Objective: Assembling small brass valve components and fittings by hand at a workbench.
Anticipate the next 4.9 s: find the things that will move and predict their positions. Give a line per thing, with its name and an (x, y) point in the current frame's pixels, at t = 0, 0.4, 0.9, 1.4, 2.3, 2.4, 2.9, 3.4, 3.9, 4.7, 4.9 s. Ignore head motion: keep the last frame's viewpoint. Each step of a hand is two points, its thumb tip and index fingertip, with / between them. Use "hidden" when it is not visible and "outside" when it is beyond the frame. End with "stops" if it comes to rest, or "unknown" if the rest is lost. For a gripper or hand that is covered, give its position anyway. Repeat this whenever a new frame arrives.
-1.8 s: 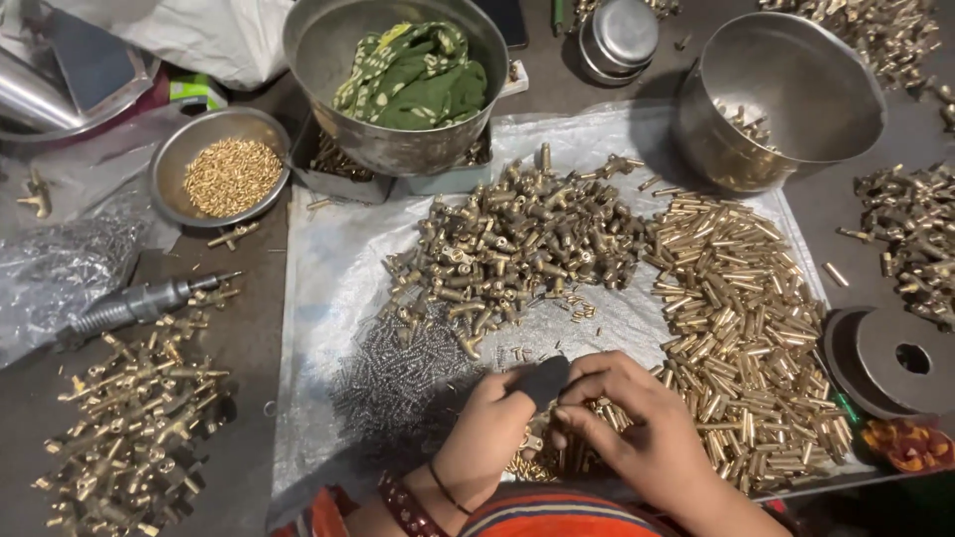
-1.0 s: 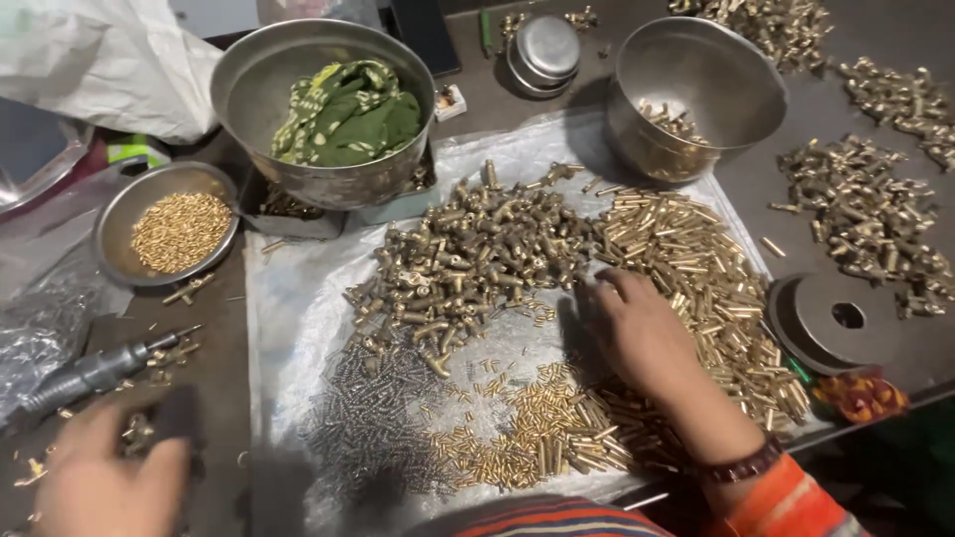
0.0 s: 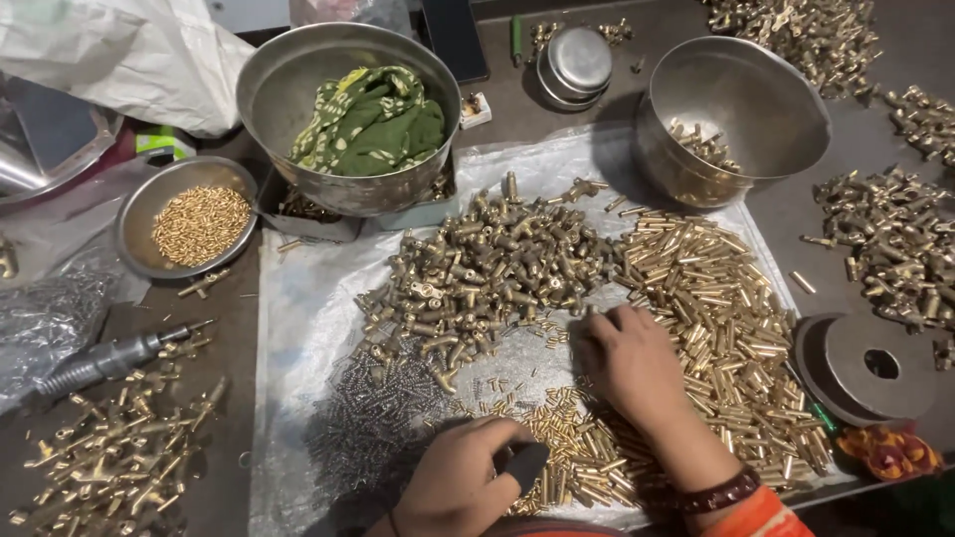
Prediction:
brass valve body: (506, 455) (519, 434) (495, 426) (502, 434) (505, 432) (503, 435) (495, 436) (506, 425) (503, 452) (497, 457) (507, 466)
brass cylindrical plunger: hidden hidden hidden hidden hidden hidden hidden (564, 418) (532, 421) hidden hidden
small steel spring: hidden (544, 324) (541, 316) (568, 378) hidden hidden hidden hidden hidden hidden hidden
left hand: (530, 467)/(529, 450) (505, 473)/(531, 437) (501, 449)/(512, 420) (499, 459)/(518, 426) (518, 454)/(525, 428) (516, 457)/(525, 428) (507, 457)/(515, 425) (515, 453)/(530, 414) (510, 479)/(535, 446) (493, 424)/(513, 461) (508, 432)/(525, 477)
right hand: (586, 347)/(593, 322) (553, 349)/(556, 328) (544, 354)/(552, 340) (557, 391)/(558, 371) (636, 321)/(628, 300) (651, 309)/(631, 289) (649, 314)/(634, 291) (564, 425)/(557, 407) (556, 411)/(544, 395) (610, 334)/(606, 319) (591, 336)/(590, 322)

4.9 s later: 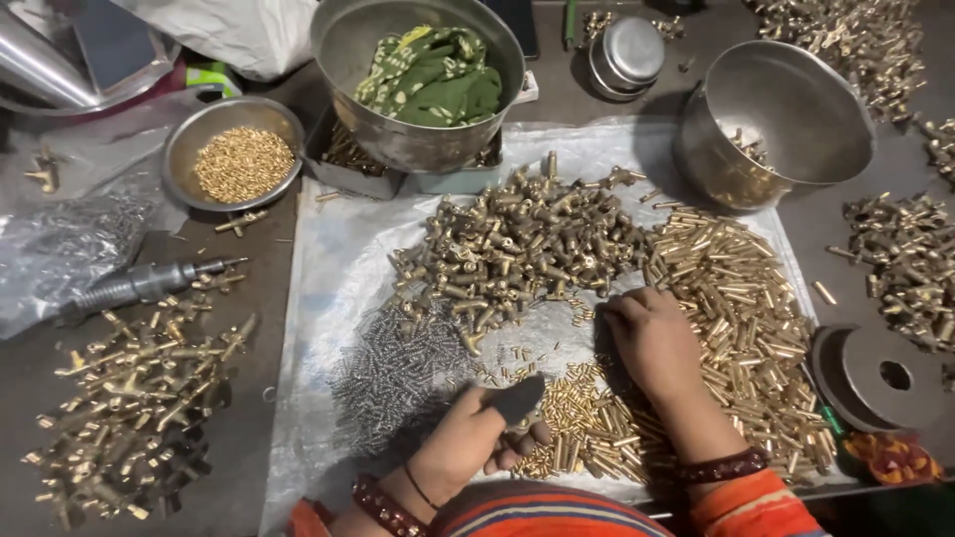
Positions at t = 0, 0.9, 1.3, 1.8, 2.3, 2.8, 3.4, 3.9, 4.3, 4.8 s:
brass valve body: (521, 428) (505, 409) (511, 433) (500, 423) hidden hidden hidden hidden hidden hidden
brass valve body: hidden hidden hidden (601, 270) (500, 407) (512, 425) (526, 419) (530, 421) (509, 405) (522, 401)
left hand: (525, 397)/(537, 441) (502, 364)/(518, 402) (509, 399)/(529, 417) (510, 378)/(527, 415) (516, 429)/(531, 422) (511, 439)/(527, 410) (515, 449)/(542, 423) (548, 446)/(556, 440) (526, 426)/(539, 411) (527, 424)/(541, 398)
right hand: (610, 317)/(610, 304) (531, 415)/(530, 398) (534, 431)/(538, 416) (604, 282)/(613, 259) (676, 350)/(675, 306) (663, 381)/(667, 342) (570, 404)/(569, 380) (565, 405)/(565, 387) (634, 273)/(650, 263) (563, 377)/(553, 360)

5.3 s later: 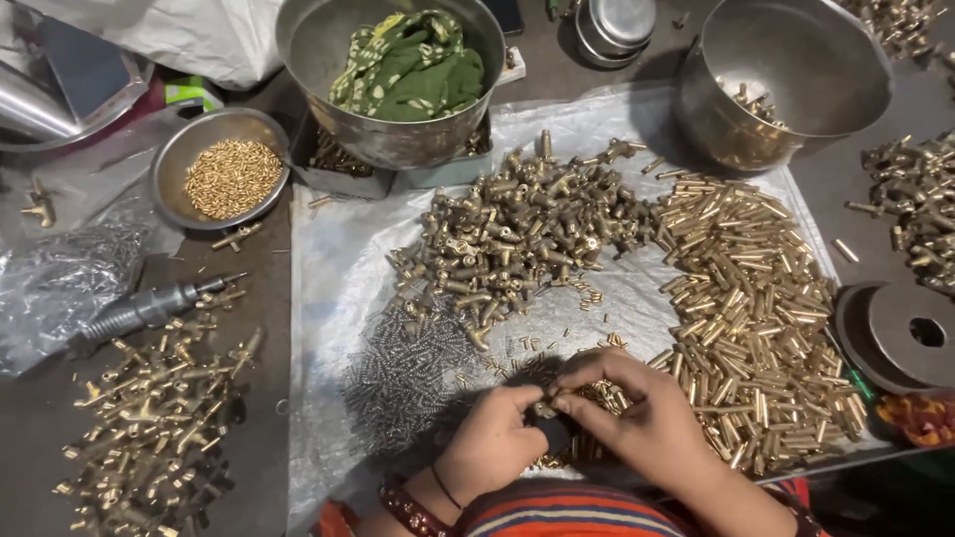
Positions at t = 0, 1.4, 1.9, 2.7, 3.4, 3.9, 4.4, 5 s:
brass valve body: (545, 407) (520, 407) (535, 408) (545, 420) hidden hidden hidden hidden
brass valve body: hidden hidden hidden hidden (530, 370) (490, 384) (538, 377) (552, 402)
left hand: (550, 433)/(558, 429) (514, 353)/(538, 408) (521, 356)/(548, 381) (539, 398)/(545, 427) (558, 400)/(551, 357) (481, 372)/(494, 351) (542, 398)/(555, 361) (567, 421)/(563, 397)
right hand: (568, 406)/(569, 387) (613, 335)/(614, 319) (561, 395)/(561, 375) (588, 348)/(587, 338) (604, 329)/(601, 315) (546, 387)/(540, 371) (577, 364)/(578, 341) (628, 331)/(626, 311)

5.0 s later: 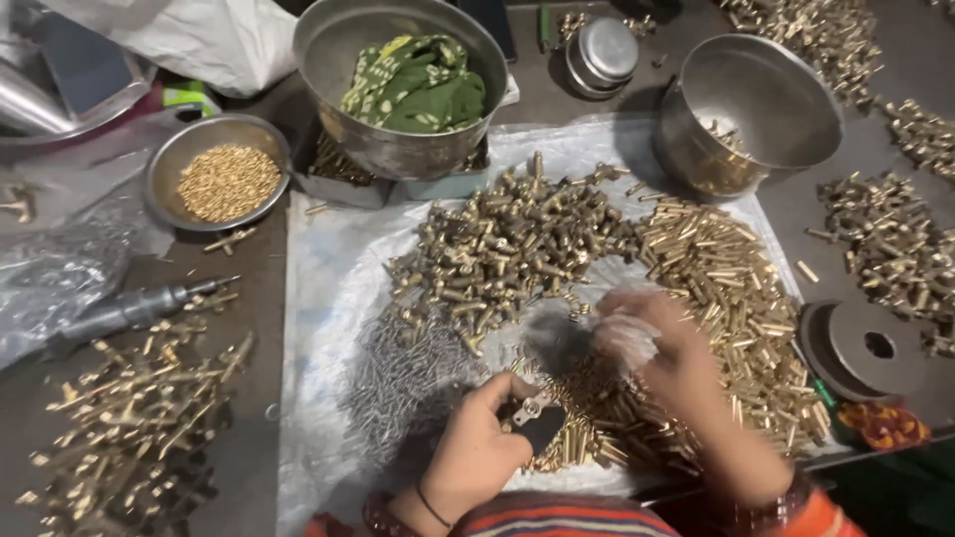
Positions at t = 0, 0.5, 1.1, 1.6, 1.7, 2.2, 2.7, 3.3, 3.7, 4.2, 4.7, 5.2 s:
brass valve body: (530, 409) (511, 396) (516, 406) (520, 434) (510, 418) (470, 399) (474, 407) hidden hidden hidden hidden hidden
brass valve body: hidden hidden hidden hidden hidden hidden hidden hidden (625, 237) (543, 395) (520, 391) (498, 384)
brass cylindrical plunger: hidden (645, 287) (535, 387) hidden hidden hidden hidden hidden hidden hidden hidden hidden
left hand: (544, 428)/(540, 405) (533, 412)/(537, 397) (521, 426)/(535, 405) (525, 406)/(544, 422) (509, 390)/(529, 399) (455, 350)/(490, 395) (463, 356)/(491, 381) (275, 396)/(279, 364) (389, 379)/(406, 336) (521, 425)/(523, 380) (500, 406)/(525, 381) (497, 404)/(499, 377)
right hand: (600, 339)/(599, 321) (638, 298)/(639, 283) (553, 380)/(543, 363) (551, 374)/(543, 331) (556, 350)/(549, 330) (507, 354)/(509, 340) (499, 396)/(497, 380) (585, 321)/(583, 309) (618, 267)/(621, 242) (579, 392)/(562, 369) (580, 371)/(576, 349) (559, 417)/(546, 394)

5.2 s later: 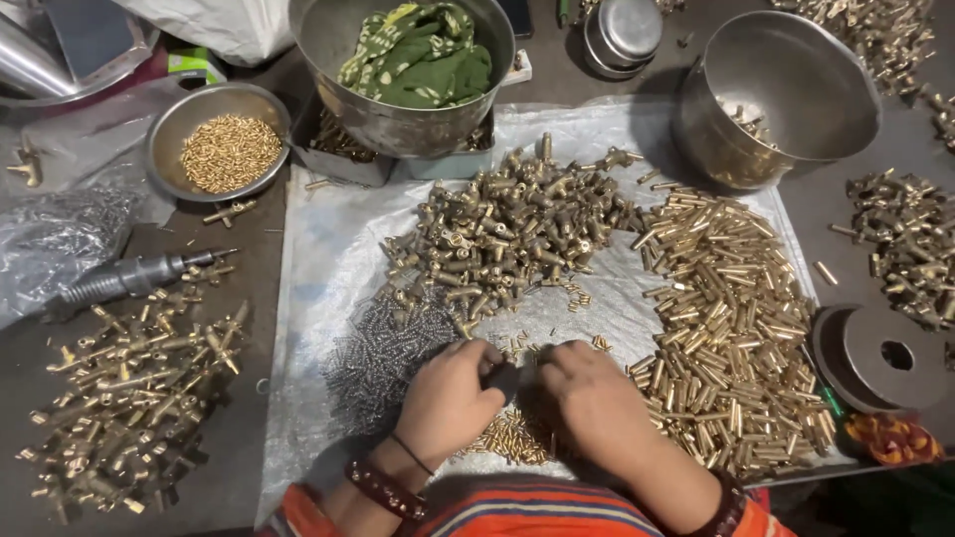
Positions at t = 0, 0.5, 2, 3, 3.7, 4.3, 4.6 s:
brass valve body: (495, 370) (525, 371) (517, 384) (501, 397) (495, 374) (522, 374) (519, 383)
left hand: (493, 391)/(497, 363) (512, 402)/(515, 371) (515, 411)/(532, 395) (502, 364)/(517, 403) (492, 335)/(515, 383) (515, 328)/(534, 366) (515, 338)/(524, 371)
right hand: (556, 407)/(545, 383) (740, 345)/(741, 324) (564, 358)/(554, 340) (563, 366)/(555, 350) (564, 336)/(562, 320) (552, 377)/(551, 353) (543, 385)/(544, 365)

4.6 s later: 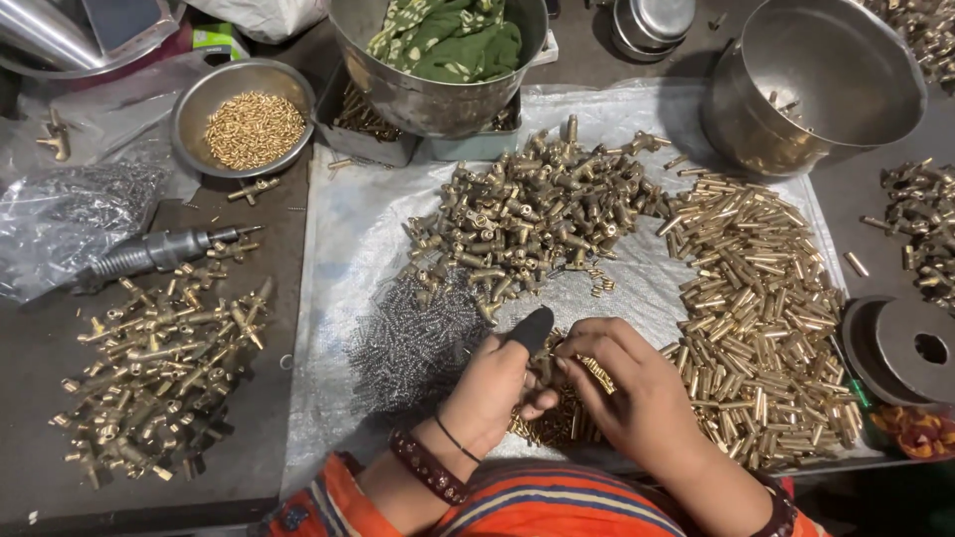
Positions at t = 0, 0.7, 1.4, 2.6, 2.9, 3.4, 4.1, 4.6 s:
brass valve body: (543, 368) (527, 388) (513, 393) hidden hidden hidden hidden hidden
brass valve body: hidden hidden (603, 219) (470, 324) (480, 333) (537, 362) (526, 388) (510, 351)
small steel spring: hidden hidden hidden hidden hidden (565, 361) (532, 377) hidden
left hand: (540, 323)/(549, 357) (519, 347)/(543, 368) (517, 349)/(529, 381) (479, 344)/(496, 315) (496, 355)/(511, 332) (544, 389)/(563, 368) (538, 408)/(549, 392) (535, 366)/(542, 352)
right hand: (570, 370)/(572, 350) (551, 388)/(547, 370) (596, 242)/(604, 210) (533, 343)/(517, 325) (551, 363)/(551, 339) (584, 368)/(578, 346) (545, 390)/(541, 369) (686, 232)/(682, 213)

